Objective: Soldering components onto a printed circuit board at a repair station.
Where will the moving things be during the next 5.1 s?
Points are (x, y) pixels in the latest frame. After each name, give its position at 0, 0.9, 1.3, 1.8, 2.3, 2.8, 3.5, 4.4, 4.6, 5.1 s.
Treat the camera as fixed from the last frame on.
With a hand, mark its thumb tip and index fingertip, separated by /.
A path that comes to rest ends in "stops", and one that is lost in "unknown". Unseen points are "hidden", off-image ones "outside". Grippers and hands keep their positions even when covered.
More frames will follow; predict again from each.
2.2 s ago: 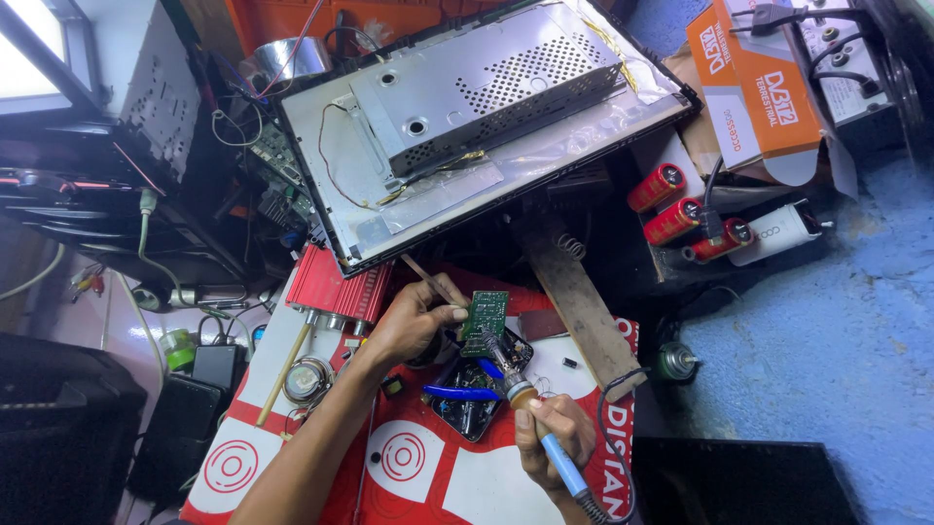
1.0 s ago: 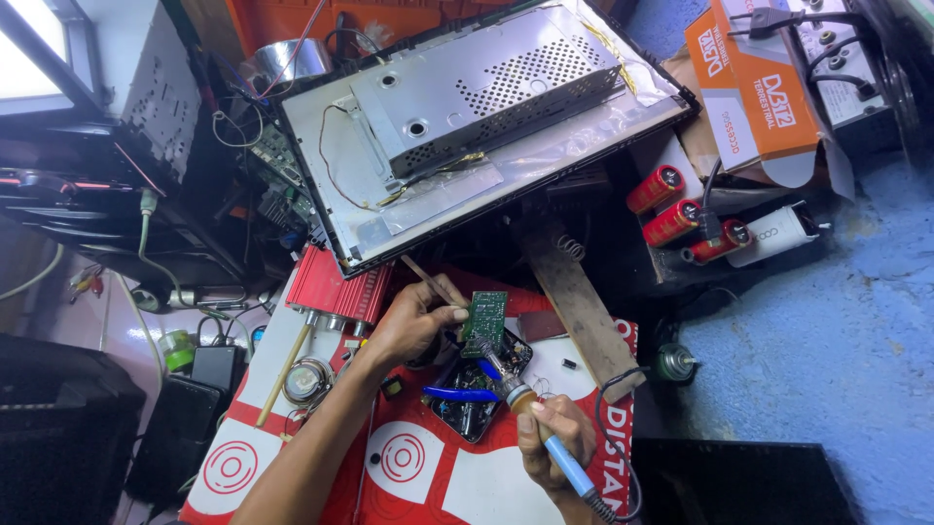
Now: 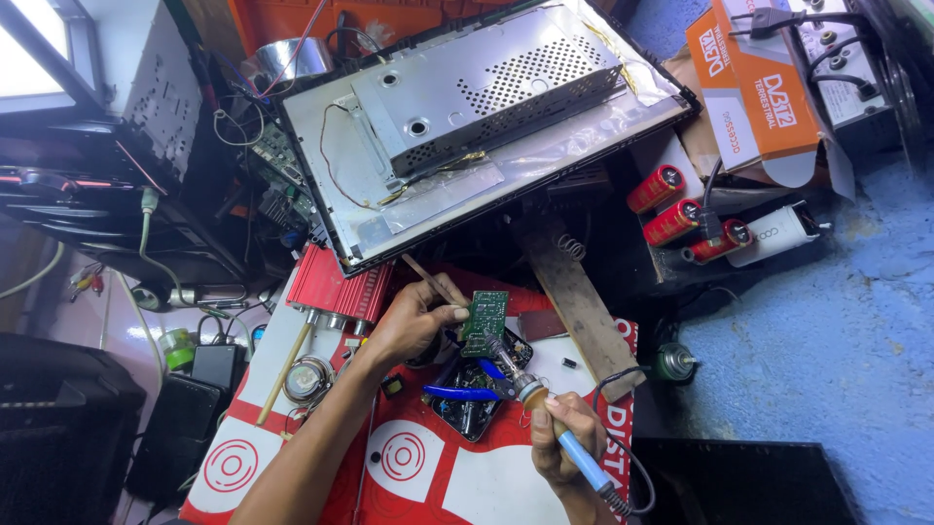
blue-handled soldering iron: (549, 414) (548, 414) (548, 414) (536, 423) (509, 435) (510, 434) (512, 434) (529, 425) (529, 426) (508, 432)
right hand: (542, 410)/(547, 407) (540, 408)/(545, 407) (542, 410)/(546, 409) (526, 415)/(533, 417) (495, 423)/(505, 428) (496, 425)/(507, 430) (493, 425)/(508, 428) (517, 419)/(526, 422) (517, 419)/(527, 421) (489, 424)/(503, 430)

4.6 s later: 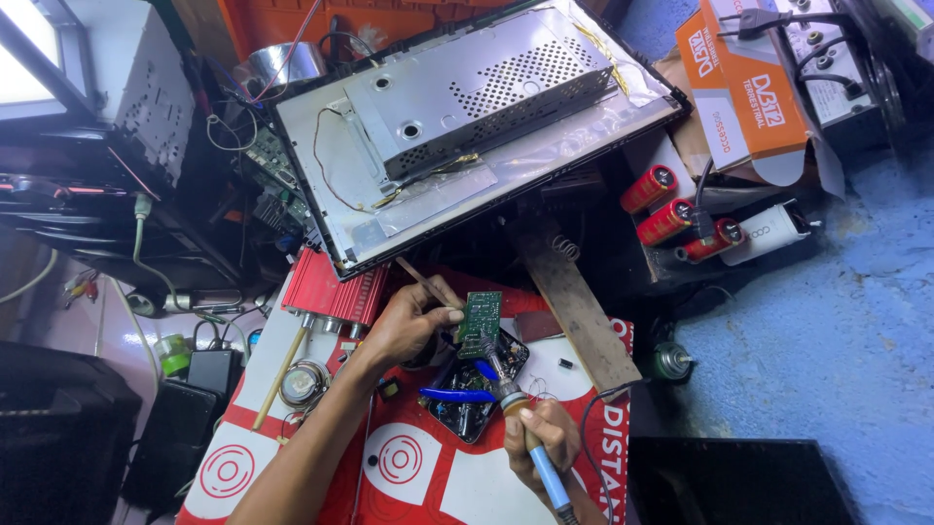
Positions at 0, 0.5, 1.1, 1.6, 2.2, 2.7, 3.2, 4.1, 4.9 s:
blue-handled soldering iron: (525, 427) (505, 433) (499, 436) (492, 436) (526, 423) (550, 415) (555, 408) (553, 330) (561, 345)
small green and tan circuit board: (480, 324) (480, 324) (480, 323) (480, 324) (479, 322) (480, 324) (484, 326) (494, 325) (509, 331)
metal tweezers: (428, 284) (427, 284) (428, 284) (427, 284) (427, 284) (426, 285) (431, 287) (428, 285) (441, 337)
left hand: (461, 313)/(456, 311) (462, 314)/(456, 311) (462, 314)/(456, 312) (462, 314)/(456, 313) (462, 314)/(456, 312) (462, 313)/(456, 311) (467, 316)/(461, 317) (470, 311)/(465, 311) (488, 336)/(484, 334)
right hand: (514, 420)/(523, 422) (486, 426)/(500, 431) (476, 427)/(496, 434) (467, 428)/(491, 432) (511, 420)/(519, 419) (539, 411)/(543, 404) (545, 406)/(548, 396) (507, 335)/(532, 335) (520, 344)/(547, 358)

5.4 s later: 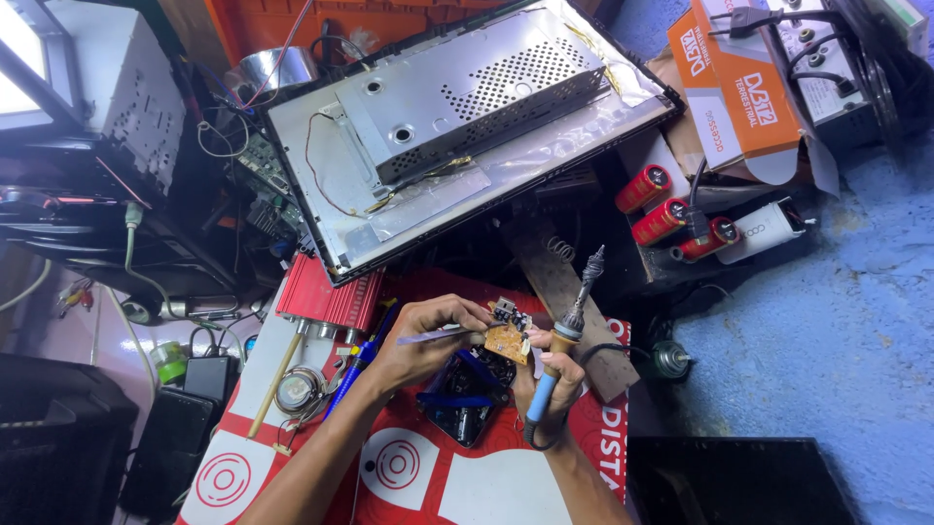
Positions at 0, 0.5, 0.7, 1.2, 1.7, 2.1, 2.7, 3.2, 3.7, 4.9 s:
blue-handled soldering iron: (559, 347) (558, 355) (561, 356) (556, 365) (557, 372) (553, 375) (549, 378) (548, 382) (561, 380) (546, 347)
small green and tan circuit board: (506, 334) (508, 338) (507, 342) (502, 350) (499, 351) (500, 350) (498, 352) (497, 352) (490, 350) (494, 338)
metal tweezers: (436, 335) (450, 352) (448, 363) (439, 362) (441, 361) (444, 368) (441, 360) (436, 331) (431, 326) (424, 301)
left hand: (485, 337)/(480, 335) (485, 345)/(490, 331) (476, 356)/(474, 338) (450, 353)/(451, 354) (454, 352)/(457, 346) (459, 362)/(461, 350) (453, 345)/(461, 355) (454, 315)/(475, 324) (446, 314)/(456, 330) (463, 295)/(457, 324)
right hand: (521, 352)/(546, 362) (524, 357)/(544, 369) (516, 365)/(544, 372) (509, 374)/(537, 380) (523, 368)/(542, 385) (520, 369)/(536, 387) (509, 373)/(532, 391) (515, 378)/(532, 397) (518, 375)/(547, 392) (505, 354)/(534, 359)

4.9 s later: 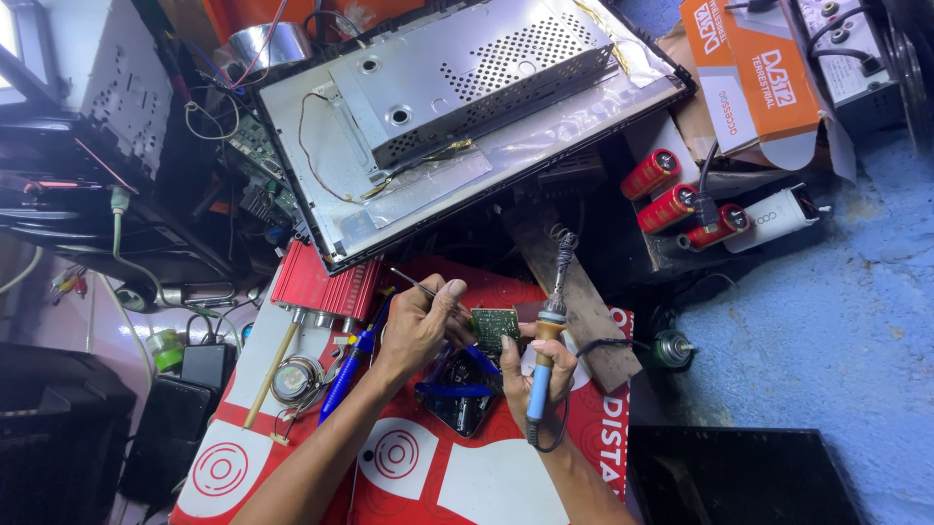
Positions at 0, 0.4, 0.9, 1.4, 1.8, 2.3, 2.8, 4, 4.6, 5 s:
blue-handled soldering iron: (547, 337) (548, 332) (541, 331) (545, 340) (550, 346) (567, 350) (572, 358) (566, 397) stops
small green and tan circuit board: (495, 327) (496, 327) (487, 329) (477, 329) (475, 330) (473, 331) (464, 342) stops
left hand: (463, 283)/(457, 313) (468, 289)/(461, 315) (473, 300)/(462, 309) (461, 301)/(450, 309) (459, 303)/(448, 309) (460, 305)/(457, 311) stops
right hand: (506, 343)/(535, 349) (507, 340)/(535, 344) (499, 338)/(527, 338) (531, 367)/(532, 356) (553, 359)/(558, 349) (573, 353)/(564, 338) (590, 359)/(573, 346) (570, 395)/(570, 388) (568, 388)/(564, 390) (567, 388)/(563, 389)

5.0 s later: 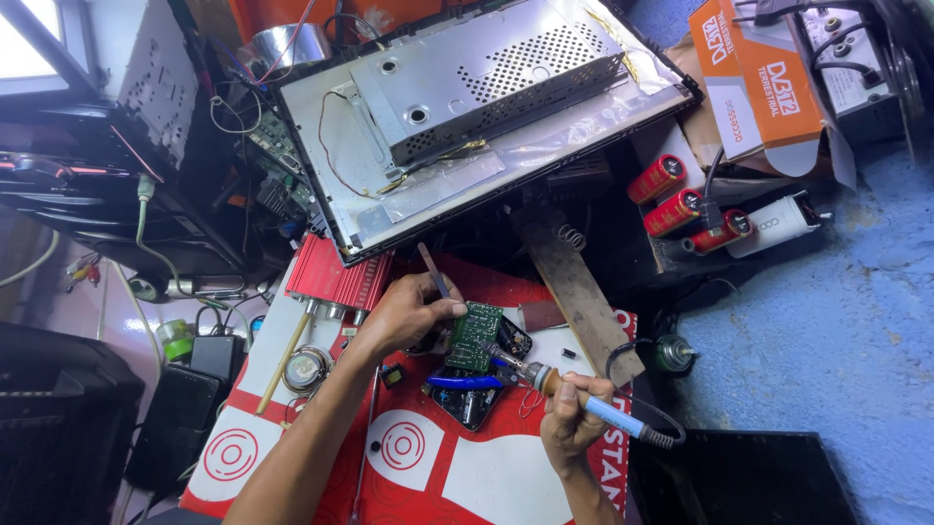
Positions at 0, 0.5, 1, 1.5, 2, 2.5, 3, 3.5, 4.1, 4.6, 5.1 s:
blue-handled soldering iron: (566, 392) (557, 406) (547, 417) (543, 420) (543, 421) (542, 424) (542, 424) (541, 424) (542, 423) (545, 420) (549, 415)
right hand: (570, 386)/(566, 387) (553, 401)/(557, 395) (533, 409)/(545, 409) (531, 409)/(542, 413) (531, 412)/(540, 411) (530, 414)/(538, 413) (531, 415)/(539, 413) (531, 415)/(538, 413) (529, 412)/(540, 411) (520, 417)/(543, 411) (535, 407)/(547, 402)

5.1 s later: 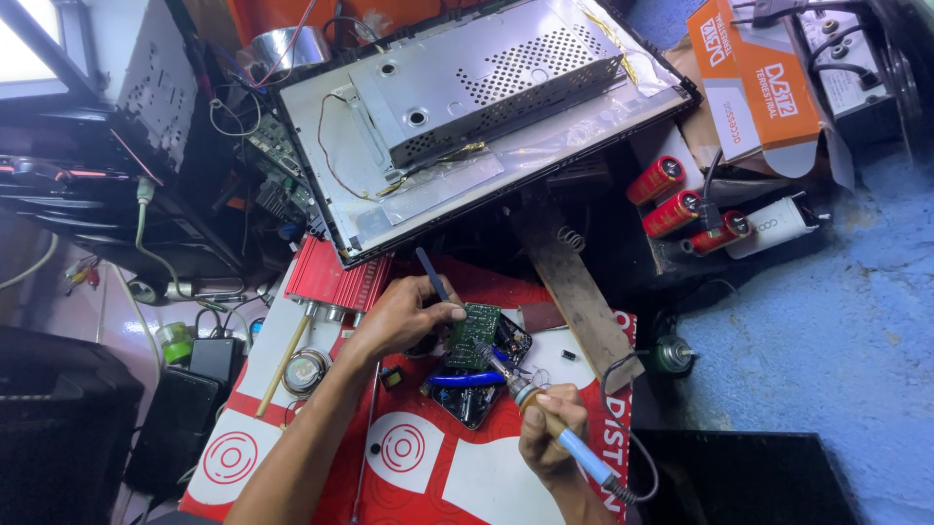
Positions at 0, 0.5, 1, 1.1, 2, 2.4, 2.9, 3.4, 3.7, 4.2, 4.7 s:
blue-handled soldering iron: (549, 417) (559, 406) (553, 414) (554, 415) (552, 418) (550, 421) (535, 430) (527, 434) (531, 433) (551, 417) (551, 419)
right hand: (535, 409)/(546, 404) (544, 400)/(556, 394) (540, 407)/(549, 398) (539, 405)/(548, 398) (536, 409)/(547, 402) (535, 411)/(545, 403) (521, 420)/(531, 411) (512, 424)/(520, 419) (517, 424)/(524, 416) (541, 409)/(547, 400) (540, 413)/(546, 404)

